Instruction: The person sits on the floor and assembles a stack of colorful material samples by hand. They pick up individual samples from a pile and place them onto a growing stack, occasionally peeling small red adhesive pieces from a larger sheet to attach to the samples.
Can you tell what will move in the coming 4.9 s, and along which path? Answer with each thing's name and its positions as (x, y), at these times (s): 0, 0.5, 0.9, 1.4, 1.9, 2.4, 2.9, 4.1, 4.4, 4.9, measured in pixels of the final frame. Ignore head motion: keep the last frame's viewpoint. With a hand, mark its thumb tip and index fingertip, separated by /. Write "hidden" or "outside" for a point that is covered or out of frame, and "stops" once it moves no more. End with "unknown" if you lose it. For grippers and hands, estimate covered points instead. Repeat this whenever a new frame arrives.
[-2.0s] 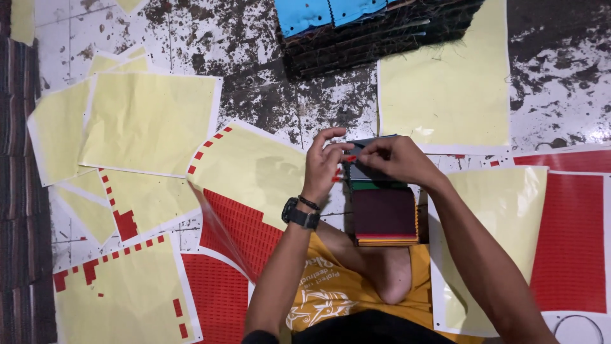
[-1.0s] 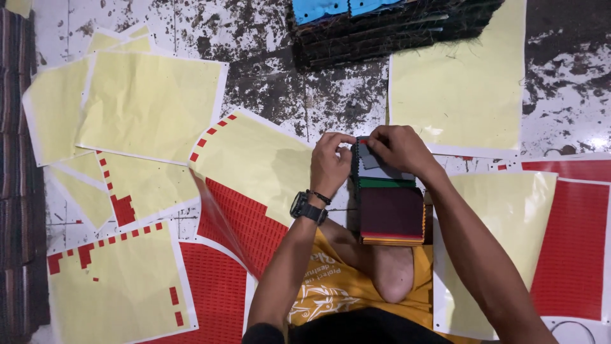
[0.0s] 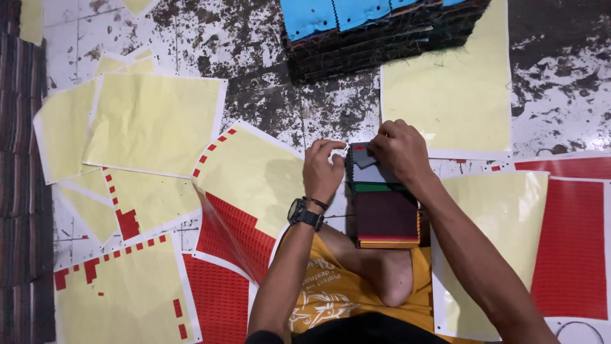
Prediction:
small red sticker: hidden hidden (345, 161) (366, 159) (358, 149) (362, 148) hidden hidden hidden hidden
small red sticker: hidden hidden (344, 167) hidden hidden hidden hidden (357, 149) (359, 148) hidden
left hand: (333, 158)/(345, 148) (333, 154)/(344, 145) (350, 134)/(359, 128) (343, 132)/(347, 126) (338, 154)/(343, 150) (347, 156)/(356, 150) (337, 153)/(348, 146) (337, 154)/(341, 150) (343, 159)/(352, 151) (344, 157)/(358, 153)
right hand: (373, 146)/(378, 146) (376, 149)/(377, 148) (365, 168)/(361, 163) (369, 160)/(368, 160) (365, 152)/(363, 149) (369, 153)/(365, 134) (369, 150)/(368, 145) (365, 151)/(364, 151) (367, 150)/(368, 150) (370, 151)/(368, 145)

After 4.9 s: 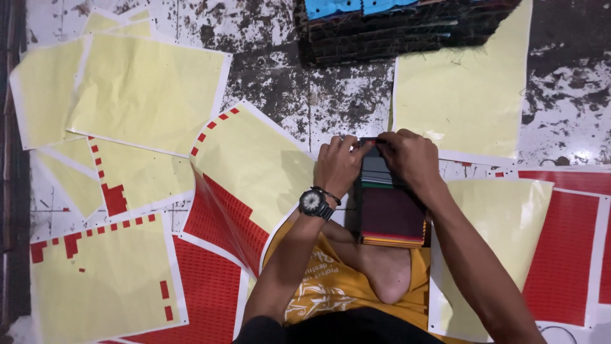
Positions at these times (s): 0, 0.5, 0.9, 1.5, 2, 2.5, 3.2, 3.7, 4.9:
half-peeled red sticker sheet: (243, 185) (243, 185) (243, 185) (243, 185) (243, 185) (257, 191) (261, 190) (259, 192) (261, 178)
left hand: (355, 151)/(370, 147) (366, 149)/(377, 145) (373, 165)/(375, 161) (374, 172)/(378, 159) (206, 215)/(205, 203) (242, 230)/(230, 210) (259, 230)/(258, 221) (259, 232)/(254, 221) (247, 210)/(247, 211)
right hand: (382, 146)/(381, 140) (387, 178)/(389, 172) (399, 159)/(399, 154) (402, 186)/(396, 168) (267, 212)/(256, 199) (268, 235)/(276, 207) (272, 229)/(274, 214) (276, 240)/(269, 229) (265, 209)/(274, 195)

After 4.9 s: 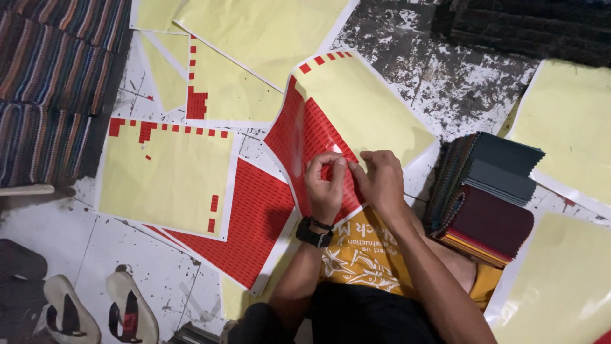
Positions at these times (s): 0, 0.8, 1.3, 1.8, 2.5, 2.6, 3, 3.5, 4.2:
left hand: (343, 159)/(342, 159) (324, 158)/(325, 160) (322, 158)/(322, 161) (340, 161)/(340, 164) (343, 162)/(342, 165) (344, 162)/(343, 164) (343, 161)/(342, 164) (344, 158)/(342, 161) (339, 162)/(338, 165)
right hand: (351, 165)/(362, 156) (337, 177)/(355, 153) (335, 176)/(349, 157) (352, 172)/(360, 164) (354, 169)/(362, 157) (354, 169)/(360, 160) (355, 175)/(362, 160) (355, 178)/(360, 164) (364, 174)/(368, 162)

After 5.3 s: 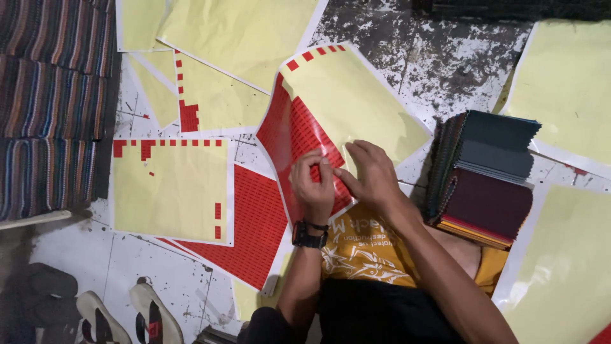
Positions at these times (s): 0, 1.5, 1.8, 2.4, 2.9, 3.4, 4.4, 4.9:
left hand: (325, 159)/(325, 162) (318, 153)/(317, 154) (324, 155)/(324, 156) (328, 161)/(327, 158) (340, 174)/(311, 154) (325, 167)/(297, 151) (321, 158)/(298, 149) (309, 160)/(299, 146)
right hand: (336, 171)/(347, 145) (339, 157)/(342, 152) (336, 166)/(338, 161) (351, 158)/(354, 145) (347, 175)/(344, 164) (342, 158)/(346, 158) (333, 158)/(340, 156) (310, 183)/(318, 161)

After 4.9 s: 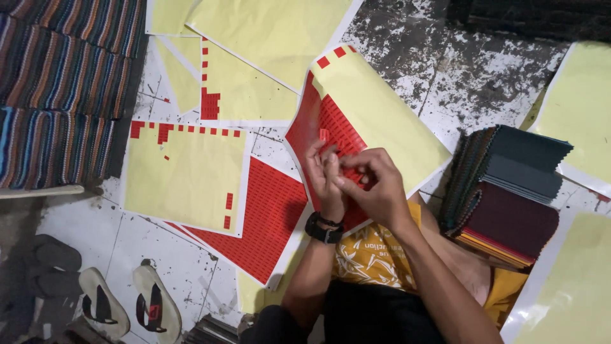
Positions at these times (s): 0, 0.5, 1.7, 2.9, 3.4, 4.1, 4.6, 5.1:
small red sticker: hidden (353, 149) (496, 155) (509, 133) hidden hidden hidden hidden
small red sticker: (324, 135) (324, 136) (494, 133) hidden hidden hidden (512, 142) (518, 142)
small red sticker: hidden (333, 179) (458, 175) hidden hidden hidden hidden hidden
left hand: (335, 159)/(324, 144) (328, 155)/(322, 141) (482, 146)/(487, 154) (478, 138)/(483, 134) (491, 141)/(505, 134) (482, 135)/(514, 115) (491, 149)/(527, 124) (482, 148)/(516, 113)
right hand: (333, 181)/(343, 160) (360, 154)/(367, 148) (508, 163)/(511, 151) (521, 136)/(516, 138) (516, 138)/(512, 137) (525, 153)/(534, 151) (523, 154)/(518, 151) (529, 150)/(522, 149)

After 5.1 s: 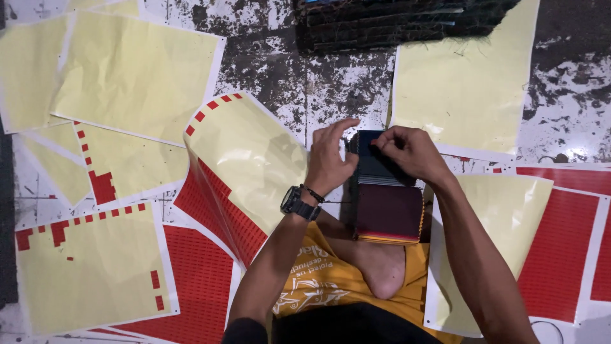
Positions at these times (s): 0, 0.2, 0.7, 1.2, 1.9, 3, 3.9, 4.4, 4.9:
small red sticker: hidden hidden hidden hidden (365, 152) (371, 143) (368, 136) hidden hidden
left hand: (346, 157)/(357, 121) (340, 153)/(349, 138) (352, 143)/(363, 139) (351, 146)/(363, 139) (348, 148)/(362, 124) (350, 148)/(363, 125) (352, 144)/(364, 140) (345, 150)/(358, 136) (341, 146)/(354, 129)
right hand: (383, 147)/(379, 147) (374, 142)/(372, 142) (375, 141)/(374, 138) (384, 134)/(387, 138) (383, 153)/(378, 151) (381, 146)/(378, 146) (377, 144)/(375, 135) (388, 138)/(389, 135) (381, 177)/(381, 176)

